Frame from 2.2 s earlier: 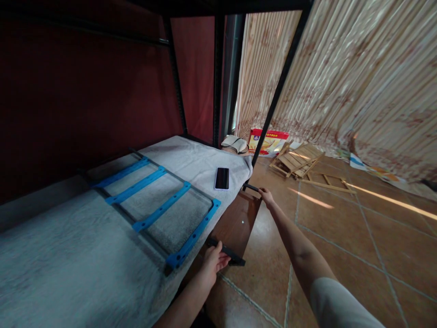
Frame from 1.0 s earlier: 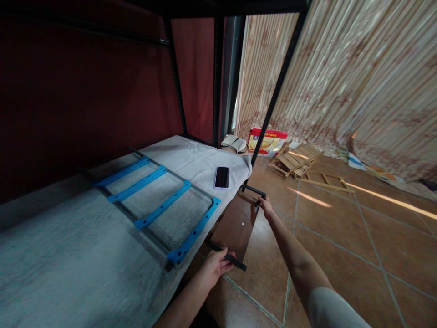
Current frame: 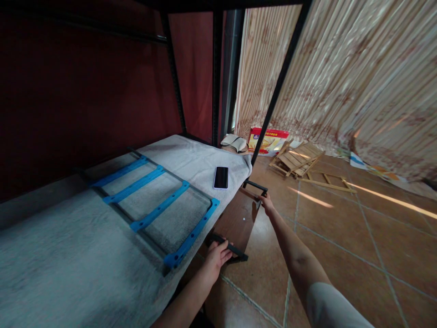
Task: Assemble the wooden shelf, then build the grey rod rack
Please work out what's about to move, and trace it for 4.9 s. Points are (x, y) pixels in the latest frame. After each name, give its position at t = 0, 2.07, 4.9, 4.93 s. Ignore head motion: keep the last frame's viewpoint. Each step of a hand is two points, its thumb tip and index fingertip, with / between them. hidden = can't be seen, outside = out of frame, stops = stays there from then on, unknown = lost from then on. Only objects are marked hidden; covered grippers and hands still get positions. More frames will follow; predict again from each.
brown wooden shelf with black metal frames: (239, 221) (226, 227) stops
left hand: (227, 241)/(224, 240) outside outside outside

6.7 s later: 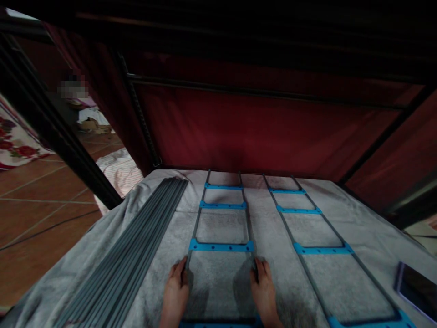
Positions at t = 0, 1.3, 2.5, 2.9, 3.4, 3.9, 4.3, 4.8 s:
grey metal rod: hidden hidden (318, 143) (299, 148) (299, 143) (310, 140) (310, 138) (275, 130)
right hand: (254, 270)/(253, 259) (256, 271)/(256, 255) (289, 153)/(285, 158) (267, 159)/(263, 164) (263, 159)/(258, 164) (260, 162)/(255, 170) (261, 162)/(256, 171) (246, 158)/(245, 168)

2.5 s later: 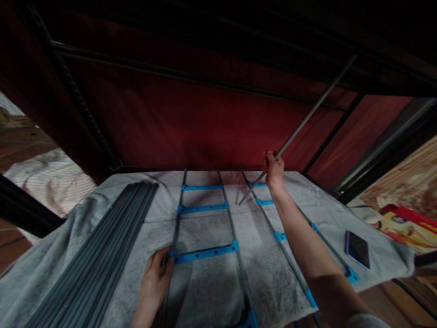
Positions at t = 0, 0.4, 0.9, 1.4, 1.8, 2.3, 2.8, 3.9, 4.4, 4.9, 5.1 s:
grey metal rod: (290, 140) (266, 144) (262, 141) (263, 139) (264, 138) (239, 131) (233, 128) (236, 127) (235, 129) (239, 138) (239, 138)
right hand: (269, 151)/(264, 156) (248, 157)/(244, 162) (244, 157)/(239, 163) (242, 160)/(237, 168) (242, 160)/(238, 170) (227, 157)/(226, 167) (222, 159)/(222, 168) (223, 166)/(228, 176) (222, 165)/(227, 175) (224, 168)/(226, 172) (226, 177)/(229, 171)

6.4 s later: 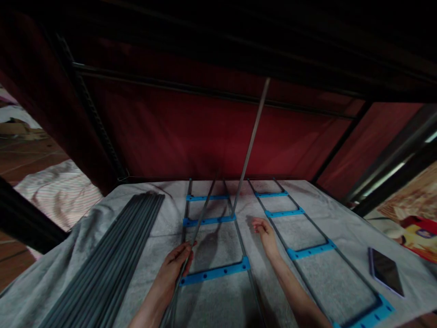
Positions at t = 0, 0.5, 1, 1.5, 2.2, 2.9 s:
grey metal rod: (195, 237) (225, 210) (239, 180) (251, 152) (254, 139) (251, 136)
left hand: (192, 247)/(194, 246) (221, 223)/(223, 223) (182, 233)/(183, 229) (181, 237)/(183, 234) stops
right hand: (257, 226)/(254, 222) (232, 193)/(234, 193) unknown

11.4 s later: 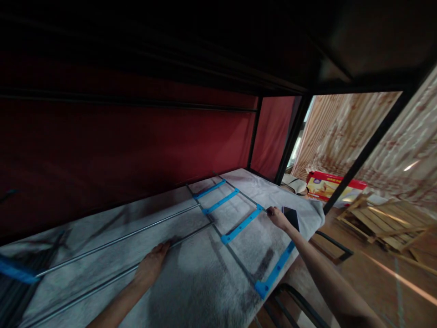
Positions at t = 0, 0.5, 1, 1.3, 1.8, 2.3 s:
grey ladder frame with blue crossbars: (236, 217) (249, 219) (245, 222) (238, 234) (234, 243) (225, 247)
grey metal rod: hidden (123, 271) (126, 278) (124, 278) (124, 280) (121, 282)
right hand: (270, 214)/(266, 212) (286, 210)/(280, 208) (277, 218)/(272, 213) (273, 242)/(269, 231) (269, 262)/(268, 249) (258, 268)/(258, 255)

